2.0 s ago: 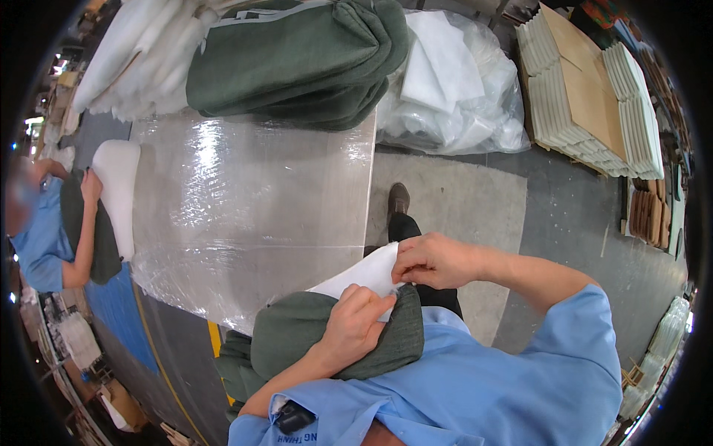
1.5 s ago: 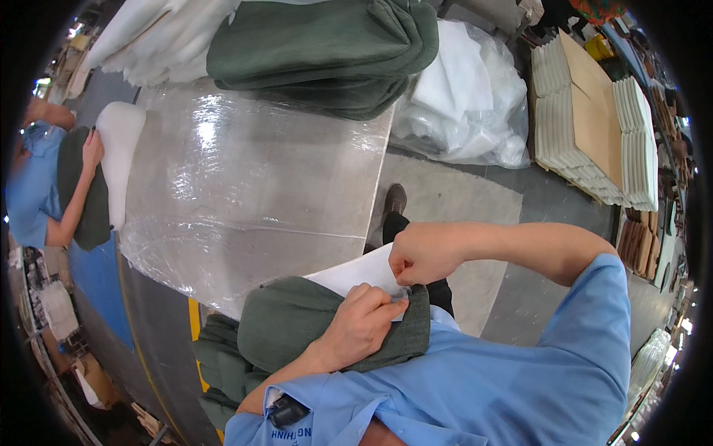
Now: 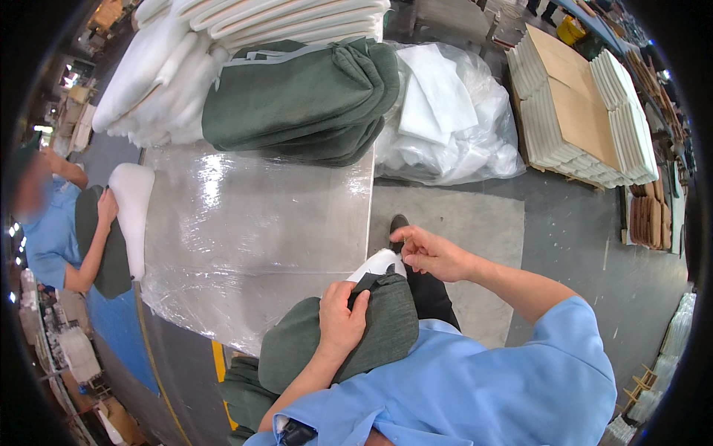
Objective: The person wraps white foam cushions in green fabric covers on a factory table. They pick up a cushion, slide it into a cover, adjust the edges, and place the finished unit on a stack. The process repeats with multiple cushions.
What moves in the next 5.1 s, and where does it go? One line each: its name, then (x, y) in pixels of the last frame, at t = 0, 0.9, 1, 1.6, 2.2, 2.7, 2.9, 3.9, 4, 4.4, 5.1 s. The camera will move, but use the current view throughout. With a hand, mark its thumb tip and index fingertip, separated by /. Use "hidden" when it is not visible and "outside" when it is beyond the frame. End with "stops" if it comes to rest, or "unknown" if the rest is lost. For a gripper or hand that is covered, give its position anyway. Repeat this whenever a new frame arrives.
green fabric cushion cover: (351, 334) (347, 326) (347, 326) (360, 305) (361, 307) (373, 295) stops
white foam cushion: (377, 266) (365, 262) (365, 262) (378, 248) (392, 250) (407, 242) hidden hidden hidden hidden hidden
left hand: (366, 294)/(356, 288) (351, 280)/(345, 279) (351, 278)/(346, 277) (370, 251)/(360, 258) (384, 241)/(374, 249) (400, 235)/(390, 242) (399, 238)/(391, 243) (403, 233)/(394, 235) stops
right hand: (406, 260)/(397, 251) (377, 262)/(377, 266) (377, 262)/(377, 266) (388, 249)/(388, 255) (395, 251)/(393, 256) (408, 243)/(407, 248) (402, 253)/(400, 251) (401, 247)/(392, 251) (401, 252)/(391, 256) (415, 249)/(404, 252) (400, 250)/(400, 253)

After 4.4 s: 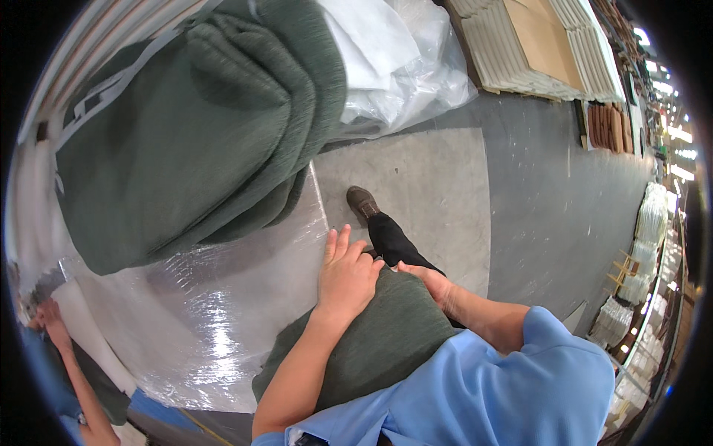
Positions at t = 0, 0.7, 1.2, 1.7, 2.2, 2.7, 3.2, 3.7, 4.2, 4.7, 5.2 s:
green fabric cushion cover: (371, 338) (372, 338) (362, 327) (356, 323) (359, 319) (346, 328) (355, 325) (343, 342) (323, 336) (330, 324) (352, 316)
left hand: (381, 264)/(366, 264) (375, 259)/(365, 259) (361, 251)/(352, 250) (345, 245)/(331, 254) (343, 248)/(329, 259) (310, 331)/(308, 329) (297, 319)/(299, 325) (306, 370)/(300, 365) (283, 333)/(278, 325) (293, 317)/(287, 315) (304, 304)/(302, 308)
right hand: (398, 265)/(386, 271) (378, 265)/(379, 269) (364, 245)/(356, 258) (375, 267)/(345, 277) (359, 265)/(333, 278) (361, 260)/(336, 274) (364, 269)/(344, 284) (341, 286)/(324, 298) (318, 308)/(304, 308) (340, 309)/(332, 299) (351, 272)/(329, 274)

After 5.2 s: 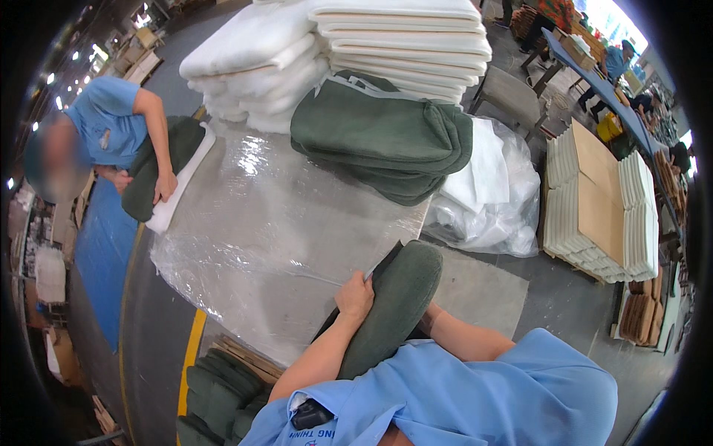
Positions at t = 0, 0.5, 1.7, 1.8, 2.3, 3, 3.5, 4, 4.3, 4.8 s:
green fabric cushion cover: (390, 307) (398, 309) (384, 336) (380, 350) (341, 333) (361, 321) (370, 327) (376, 314) (379, 316) (386, 330)
left hand: (369, 274)/(361, 282) (371, 278)/(363, 282) (365, 309)/(356, 313) (364, 320)/(356, 323) (348, 303)/(347, 308) (361, 295)/(354, 297) (356, 314)/(346, 314) (364, 299)/(355, 302) (367, 300)/(360, 301) (368, 310)/(360, 311)
right hand: (411, 272)/(397, 268) (404, 273)/(389, 272) (405, 299)/(391, 295) (404, 315)/(390, 308) (389, 318)/(378, 314) (398, 325)/(384, 325) (399, 319)/(389, 325) (411, 304)/(404, 309) (403, 324)/(398, 326) (394, 325)/(388, 329)

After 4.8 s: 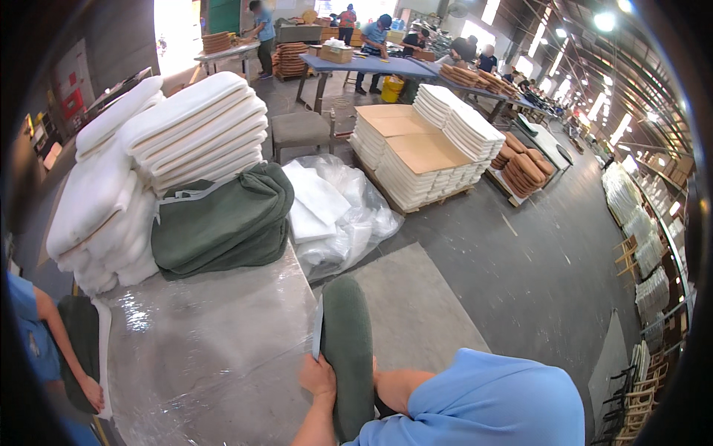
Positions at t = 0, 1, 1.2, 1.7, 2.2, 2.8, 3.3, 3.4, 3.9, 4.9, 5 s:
green fabric cushion cover: (348, 355) (340, 347) (345, 346) (331, 352) (330, 364) (336, 401) (346, 401) (348, 400) (350, 399) (283, 372) (298, 364)
white foam cushion: hidden hidden hidden hidden hidden hidden hidden hidden hidden (295, 373) (308, 365)
left hand: (319, 350)/(315, 358) (323, 372)/(314, 374) (327, 372)/(318, 375) (327, 398)/(302, 392) (318, 414)/(324, 407) outside outside outside outside outside (321, 443)/(272, 440)
right hand: (350, 346)/(350, 355) (349, 352)/(350, 359) (345, 360)/(347, 359) (331, 264)/(324, 259) (330, 275)/(329, 271) (372, 348)/(376, 330) (359, 344)/(377, 338) (357, 341)/(376, 335) (340, 335)/(361, 332) (318, 248)/(298, 270) (318, 250)/(307, 271)

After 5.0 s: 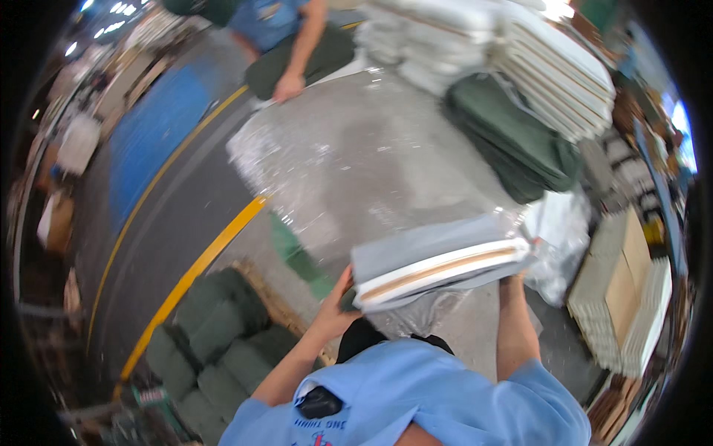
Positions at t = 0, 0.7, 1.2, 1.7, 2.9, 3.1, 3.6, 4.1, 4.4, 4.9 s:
green fabric cushion cover: (437, 262) (439, 265) (458, 267) (450, 261) (438, 271) (435, 265) (433, 254) (439, 241) (439, 243) (442, 250)
white foam cushion: (440, 271) (437, 257) (457, 256) (450, 251) (448, 267) (444, 263) (447, 254) (446, 243) (441, 245) (435, 246)
small white scrap of padding: hidden (480, 194) (493, 199) (474, 187) (331, 231) (273, 254) hidden hidden hidden hidden
left hand: (364, 313)/(346, 268) (420, 296)/(414, 268) (450, 273)/(445, 235) (444, 268)/(433, 228) (323, 232)/(324, 230) (264, 248)/(262, 249) (288, 237)/(282, 230) (267, 188)/(259, 176) (472, 158)/(471, 156) (485, 174)/(486, 187)
right hand: (530, 232)/(509, 232) (510, 192)/(491, 179) (494, 204)/(496, 201) (476, 189)/(477, 186) (444, 247)/(440, 232) (441, 249)/(438, 235) (437, 253)/(436, 238) (427, 240)/(423, 227) (429, 230)/(424, 220) (483, 183)/(474, 205)

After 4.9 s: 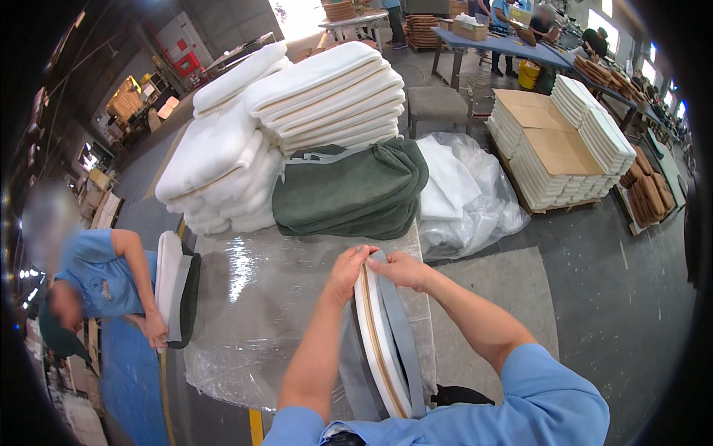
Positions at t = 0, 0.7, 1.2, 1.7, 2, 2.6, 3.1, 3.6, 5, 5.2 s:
green fabric cushion cover: (384, 338) (399, 320) (405, 328) (395, 344) (388, 334) (389, 335) (399, 329) (398, 330) (378, 330) (369, 325)
white foam cushion: (377, 340) (387, 326) (392, 337) (387, 350) (378, 341) (380, 344) (396, 331) (389, 330) (372, 360) (367, 373)
left hand: (366, 244)/(378, 249) (371, 246)/(382, 247) (372, 263)/(383, 269) (364, 285)/(375, 290) (352, 278)/(361, 280) (353, 283)/(362, 283) (354, 321)/(360, 317) (351, 275)/(356, 278) (342, 284)/(351, 288) (334, 298)/(340, 299)
right hand: (365, 262)/(379, 279) (375, 266)/(396, 270) (386, 294)/(401, 289) (380, 313)/(393, 307) (362, 251)/(367, 263) (347, 260)/(349, 271) (373, 240)/(367, 255) (357, 257)/(358, 257) (376, 295)/(360, 308) (386, 321)/(368, 338)

